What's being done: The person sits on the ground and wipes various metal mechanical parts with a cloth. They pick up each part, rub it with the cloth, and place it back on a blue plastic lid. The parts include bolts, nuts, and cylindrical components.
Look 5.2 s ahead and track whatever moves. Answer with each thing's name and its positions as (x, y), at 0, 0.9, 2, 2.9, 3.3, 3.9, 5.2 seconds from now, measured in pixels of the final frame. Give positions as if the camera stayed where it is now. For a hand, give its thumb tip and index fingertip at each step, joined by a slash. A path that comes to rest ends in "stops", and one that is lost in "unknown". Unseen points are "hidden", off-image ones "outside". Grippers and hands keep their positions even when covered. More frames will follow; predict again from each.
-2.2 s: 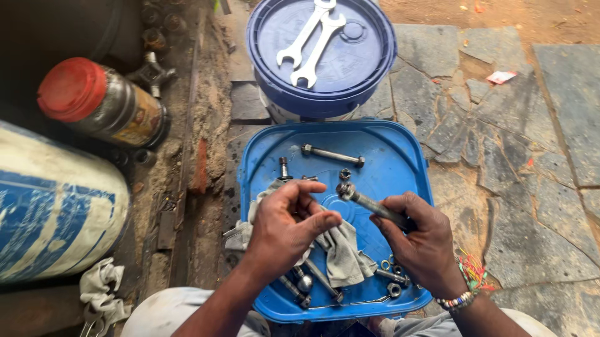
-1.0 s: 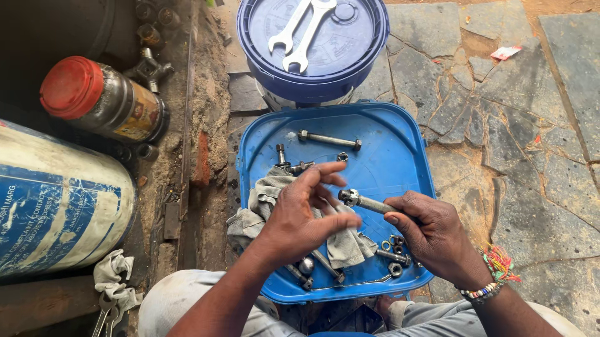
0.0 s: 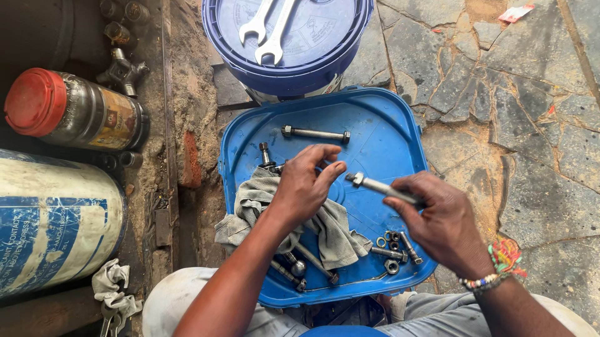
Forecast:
steel bolt with castle nut: (384, 189) (380, 185) (370, 194) (364, 203) (365, 203) (362, 209) (368, 199)
small steel castle nut: (330, 162) (339, 173) (333, 182) (324, 201) (324, 194) (328, 210) (332, 193)
left hand: (339, 168)/(335, 154) (334, 178)/(336, 171) (333, 187)/(328, 168) (345, 220)/(343, 186) (341, 207)/(330, 189) (337, 215)/(344, 209) (327, 199)/(325, 201)
right hand: (386, 202)/(391, 190) (384, 198)/(389, 181) (375, 203)/(378, 196) (369, 211)/(371, 206) (371, 210)/(371, 206) (366, 215)/(364, 210) (374, 207)/(374, 202)

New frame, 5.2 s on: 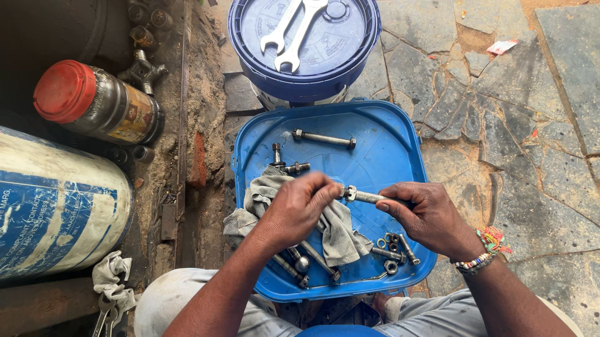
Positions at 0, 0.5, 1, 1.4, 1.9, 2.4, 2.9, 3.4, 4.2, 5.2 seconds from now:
steel bolt with castle nut: (373, 198) (374, 199) (373, 200) (374, 199) (376, 201) (376, 199) (374, 204) (371, 207) (369, 202) (357, 216)
left hand: (334, 195)/(331, 199) (338, 199)/(329, 171) (342, 201)/(336, 205) (343, 200)/(340, 199) (355, 207)/(352, 188) (349, 210)/(339, 186) (348, 210)/(341, 204) (352, 213)/(353, 188) (347, 203)/(339, 200) (340, 212)/(356, 196)
right hand: (379, 206)/(378, 203) (380, 206)/(379, 203) (379, 207)/(379, 202) (381, 207)/(380, 201) (383, 209)/(382, 203) (384, 207)/(381, 202) (381, 212)/(379, 205) (379, 210)/(372, 215) (375, 209)/(373, 206) (372, 214)/(361, 239)

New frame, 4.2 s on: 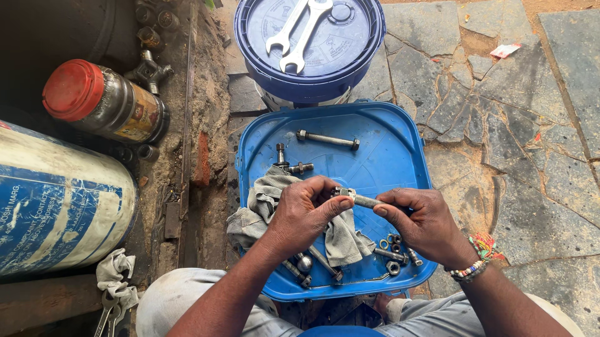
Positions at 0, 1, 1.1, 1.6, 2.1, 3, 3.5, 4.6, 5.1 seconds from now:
steel bolt with castle nut: (371, 203) (360, 216) (362, 216) (358, 208) (365, 216) (350, 221) (348, 224) (346, 239) (346, 242)
small steel castle nut: (339, 192) (339, 190) (344, 185) (338, 187) (348, 186) (328, 196) (324, 204) (320, 207) (337, 179)
left hand: (350, 204)/(342, 201) (344, 212)/(359, 196) (342, 212)/(357, 186) (352, 209)/(364, 197) (351, 209)/(368, 191) (335, 187)/(362, 203) (349, 189)/(363, 208) (347, 207)/(370, 225) (341, 201)/(358, 234)
right hand: (378, 210)/(376, 207) (374, 215)/(363, 239) (373, 214)/(361, 238) (368, 214)/(359, 234) (377, 214)/(362, 244) (363, 222)/(358, 252) (350, 233)/(361, 249) (358, 241)/(359, 272) (356, 240)/(356, 270)

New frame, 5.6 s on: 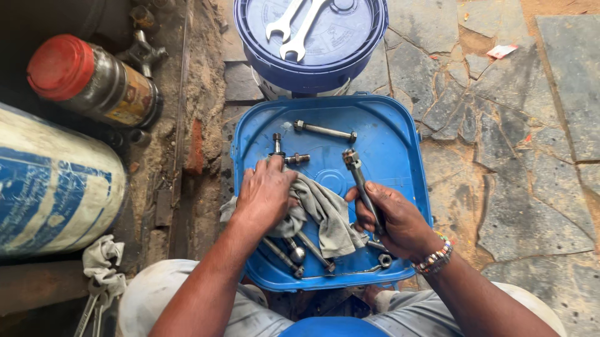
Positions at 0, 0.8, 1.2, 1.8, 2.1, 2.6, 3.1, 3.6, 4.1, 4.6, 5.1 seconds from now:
steel bolt with castle nut: (363, 190) (337, 233) (366, 169) (360, 159) stops
small steel castle nut: (350, 155) (344, 153) (341, 153) (333, 145) stops
grey wiping cloth: (305, 208) (312, 195) (195, 150) (182, 176) (190, 182) (214, 180) (306, 183) (306, 171) (333, 173) (294, 161) (318, 193)
long steel bolt with nut: (312, 249) (312, 249) (312, 249) (312, 249) (261, 271) (285, 240) (279, 253) (296, 284) (312, 187) (296, 269) (274, 327)
left hand: (297, 193)/(295, 174) (316, 161)/(328, 153) (98, 126)/(127, 111) (61, 159)/(105, 143) (106, 162)/(123, 154) (141, 152)/(148, 148) (294, 159)/(300, 156) (292, 164)/(311, 157) (341, 184)/(330, 175) (291, 139)/(298, 137) (300, 163)/(318, 160)
right hand: (372, 184)/(351, 199) (338, 215)/(335, 232) (364, 174)/(368, 169) (337, 183)/(340, 170) (321, 250)/(320, 235) (340, 216)/(337, 217) (332, 212)/(323, 201) (357, 187)/(340, 188) (316, 241)/(338, 179) (336, 227)/(338, 242) (342, 213)/(340, 248)

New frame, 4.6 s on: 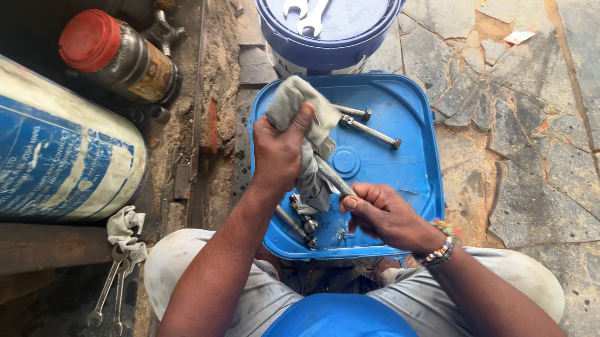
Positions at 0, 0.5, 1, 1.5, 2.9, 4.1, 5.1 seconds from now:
grey wiping cloth: (309, 131) (331, 162) (331, 161) (331, 168) (302, 161) (329, 170) (330, 171)
long steel bolt with nut: (332, 177) (342, 194) (343, 185) (356, 189) (347, 164) (336, 173) (336, 182)
left hand: (309, 106)/(315, 107) (317, 130)/(334, 129) (310, 129)/(327, 131) (311, 126)/(337, 132) (265, 105)/(287, 105) (321, 140)/(336, 142) (324, 141)/(340, 145)
right hand: (346, 199)/(347, 215) (353, 184)/(350, 217) (345, 192)/(347, 206) (362, 174)/(356, 197) (357, 187)/(358, 179) (348, 198)/(344, 202) (346, 203)/(342, 204)

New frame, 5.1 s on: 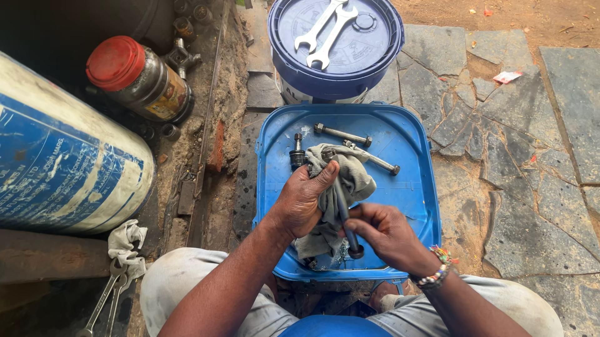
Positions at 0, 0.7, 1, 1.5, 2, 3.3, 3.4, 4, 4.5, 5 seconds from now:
grey wiping cloth: (336, 192) (338, 184) (334, 184) (325, 184) (319, 178) stops
long steel bolt with nut: (341, 203) (350, 191) (348, 196) (335, 195) (341, 187) (334, 204) (335, 199) (331, 200) (339, 195) (332, 205)
left hand: (331, 163)/(345, 168) (334, 161)/(351, 165) (324, 151)/(343, 157) (293, 136)/(331, 145) (284, 131)/(313, 138) (286, 134)/(315, 143) (288, 134)/(314, 142) (290, 133)/(319, 139) (293, 136)/(320, 143) (291, 138)/(319, 146)
right hand: (349, 224)/(345, 224) (349, 222)/(355, 211) (346, 219)/(353, 207) (348, 216)/(341, 219) (352, 200)/(352, 206) (351, 212)/(340, 221) (348, 213)/(346, 215) (344, 222)/(339, 218) (336, 217)/(347, 217) (342, 225)/(335, 224)

